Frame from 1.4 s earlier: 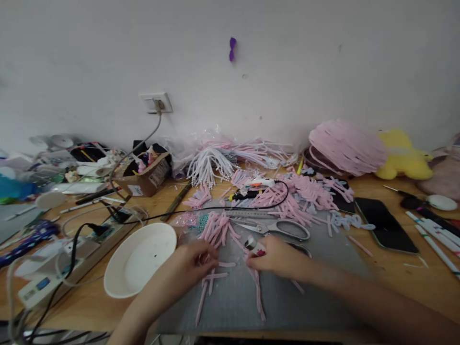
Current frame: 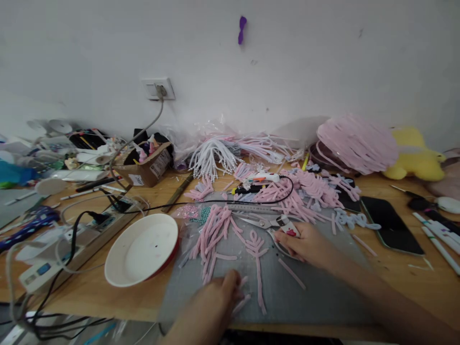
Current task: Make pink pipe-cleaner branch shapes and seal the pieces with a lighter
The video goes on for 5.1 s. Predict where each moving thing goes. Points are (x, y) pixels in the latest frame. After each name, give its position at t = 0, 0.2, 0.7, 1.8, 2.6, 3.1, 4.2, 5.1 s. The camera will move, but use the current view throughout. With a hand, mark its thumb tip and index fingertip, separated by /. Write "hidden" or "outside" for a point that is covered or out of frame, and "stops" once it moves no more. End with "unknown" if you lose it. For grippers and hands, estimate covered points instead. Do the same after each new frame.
white lighter with pink label: (288, 227) (290, 228) (292, 227) (318, 200) (325, 203) (326, 205) (347, 190) (348, 193)
short pink pipe-cleaner piece: (242, 282) (246, 296) (240, 254) (267, 178) (292, 193) (313, 191) (327, 169) (336, 177)
short pink pipe-cleaner piece: (241, 305) (245, 305) hidden (238, 264) (238, 264) (238, 264) hidden hidden
left hand: (233, 292)/(236, 295) (240, 304)/(241, 313) (234, 256)/(234, 267) (264, 181)/(265, 196) (292, 186)/(290, 200) (301, 194)/(303, 203) (328, 175)/(326, 187) (330, 180)/(328, 191)
right hand: (274, 233)/(288, 247) (277, 232)/(288, 248) (276, 231)/(293, 249) (317, 180)/(308, 207) (321, 190)/(330, 215) (322, 189)/(330, 217) (348, 176)/(346, 203) (347, 178)/(350, 204)

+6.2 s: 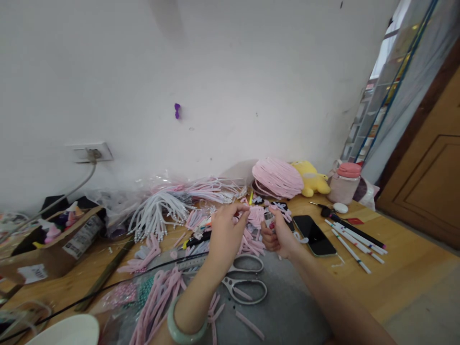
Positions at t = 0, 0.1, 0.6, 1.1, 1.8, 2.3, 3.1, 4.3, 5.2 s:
white lighter with pink label: (270, 219) (270, 220) (269, 219) (274, 220) (297, 215) (291, 221) (274, 230) (282, 247) (283, 237)
short pink pipe-cleaner piece: (246, 208) (246, 208) (247, 209) (245, 209) (245, 210) (246, 213) (258, 219) (256, 216) (252, 215)
left hand: (246, 212)/(249, 210) (247, 213)/(250, 211) (248, 214)/(251, 214) (247, 213)/(250, 212) (247, 213)/(248, 213) (245, 216)/(250, 216) (256, 221)/(260, 221) (257, 212)/(254, 220) (255, 211)/(252, 217)
right hand: (267, 209)/(271, 232) (267, 209)/(271, 232) (266, 212)/(271, 232) (275, 204)/(276, 230) (298, 199)/(292, 206) (275, 214)/(274, 221) (260, 225)/(256, 223) (267, 231)/(263, 232) (261, 228)/(257, 232)

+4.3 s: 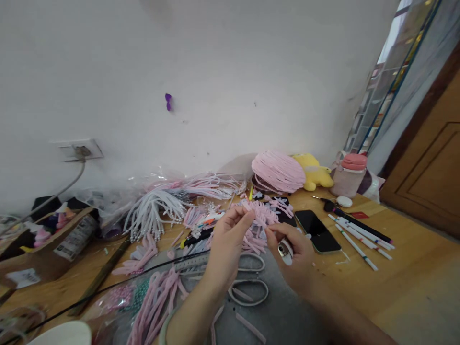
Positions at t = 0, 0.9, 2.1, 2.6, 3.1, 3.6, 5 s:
white lighter with pink label: (285, 250) (285, 238) (272, 229) (272, 222) (271, 223) (273, 224) (276, 223)
short pink pipe-cleaner piece: (254, 216) (250, 215) (240, 209) (235, 209) (248, 213) (254, 214) (245, 211)
left hand: (256, 212)/(252, 221) (253, 210)/(251, 217) (251, 214)/(246, 213) (243, 209)/(239, 207) (253, 214)/(248, 212) (256, 217)/(253, 215) (254, 213)/(250, 212)
right hand: (267, 232)/(264, 233) (261, 228)/(257, 232) (273, 218)/(265, 240) (270, 208)/(274, 232) (269, 212)/(274, 236) (270, 215)/(277, 238) (278, 203)/(276, 236)

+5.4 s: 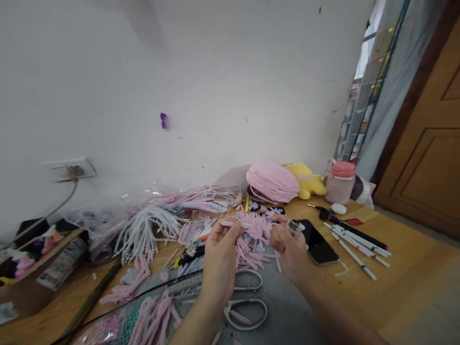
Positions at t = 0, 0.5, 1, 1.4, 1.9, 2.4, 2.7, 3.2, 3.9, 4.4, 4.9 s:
white lighter with pink label: (295, 228) (296, 232) (289, 237) (284, 237) (275, 239) (280, 238) (276, 241) (279, 227) (265, 231) stops
short pink pipe-cleaner piece: (231, 223) (219, 251) (233, 221) (235, 222) (238, 224) (222, 219) (238, 224) (216, 213) (234, 223) (239, 226) (238, 226)
left hand: (241, 224)/(237, 227) (241, 250)/(230, 257) (242, 223)/(237, 224) (241, 222)/(238, 226) (246, 224)/(242, 230) (224, 217)/(221, 222) (246, 226)/(242, 232) (219, 214)/(218, 221) (240, 225)/(239, 220) (242, 226)/(243, 232) (239, 226)/(240, 227)
right hand: (274, 224)/(273, 221) (275, 227)/(273, 228) (265, 231)/(266, 231) (265, 229)/(264, 232) (257, 235)/(255, 229) (260, 231)/(257, 225) (258, 234)/(254, 234) (260, 224)/(261, 229) (266, 215)/(260, 232) (266, 214)/(260, 240) (263, 219)/(268, 245)

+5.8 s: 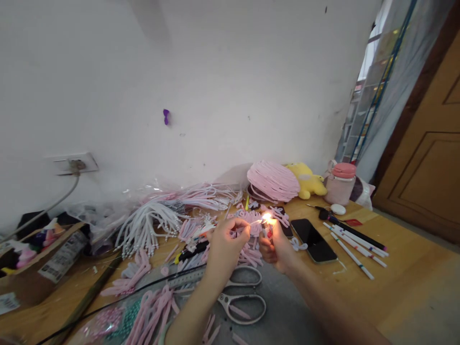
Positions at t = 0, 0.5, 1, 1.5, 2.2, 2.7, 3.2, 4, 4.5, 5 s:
white lighter with pink label: (267, 231) (267, 232) (266, 232) (266, 231) (275, 225) (282, 223) (287, 234) (304, 218) (285, 223) (274, 223)
short pink pipe-cleaner piece: (252, 223) (252, 223) (251, 224) (248, 225) (243, 223) (251, 226) (252, 232) (237, 223) (234, 219) (202, 201)
left hand: (246, 229)/(250, 232) (246, 229)/(248, 230) (246, 229)/(249, 230) (246, 229)/(249, 230) (242, 223)/(241, 232) (240, 229)/(242, 235) (245, 232)/(245, 240) (239, 226)/(236, 236) (235, 220)/(231, 234) (196, 207)/(198, 210)
right hand: (267, 221)/(270, 243) (266, 223)/(270, 244) (265, 221)/(269, 245) (268, 216)/(268, 244) (276, 214)/(266, 226) (268, 224)/(265, 225) (264, 230)/(267, 235) (280, 216)/(282, 222) (267, 222)/(267, 224) (257, 226)/(264, 231)

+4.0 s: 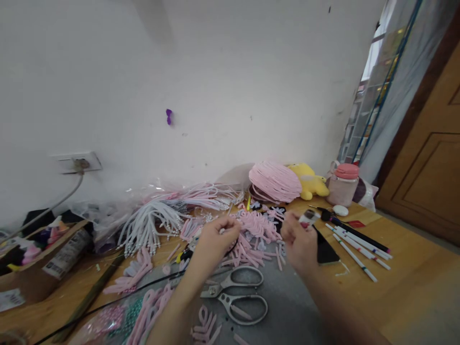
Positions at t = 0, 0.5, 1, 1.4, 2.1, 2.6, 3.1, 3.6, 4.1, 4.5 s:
white lighter with pink label: (307, 219) (288, 224) (277, 224) (271, 227) (268, 228) (268, 229) (263, 230) (256, 248) (254, 249) (249, 250)
short pink pipe-cleaner piece: (239, 223) (236, 219) (205, 201) outside outside stops
short pink pipe-cleaner piece: hidden hidden outside outside outside outside (155, 332) (206, 259) (198, 274) outside
left hand: (241, 226)/(238, 237) (238, 221)/(233, 234) (199, 206)/(201, 210) (163, 343)/outside outside outside (168, 328)/(168, 335) (219, 255)/(213, 254) (204, 285)/(196, 287) outside
right hand: (283, 217)/(284, 223) (269, 223)/(270, 225) (259, 226)/(266, 232) (253, 232)/(257, 234) (252, 231)/(259, 237) (251, 233)/(257, 239) (249, 235)/(251, 233) (255, 231)/(254, 257) (252, 231)/(254, 260) (247, 234)/(251, 262)

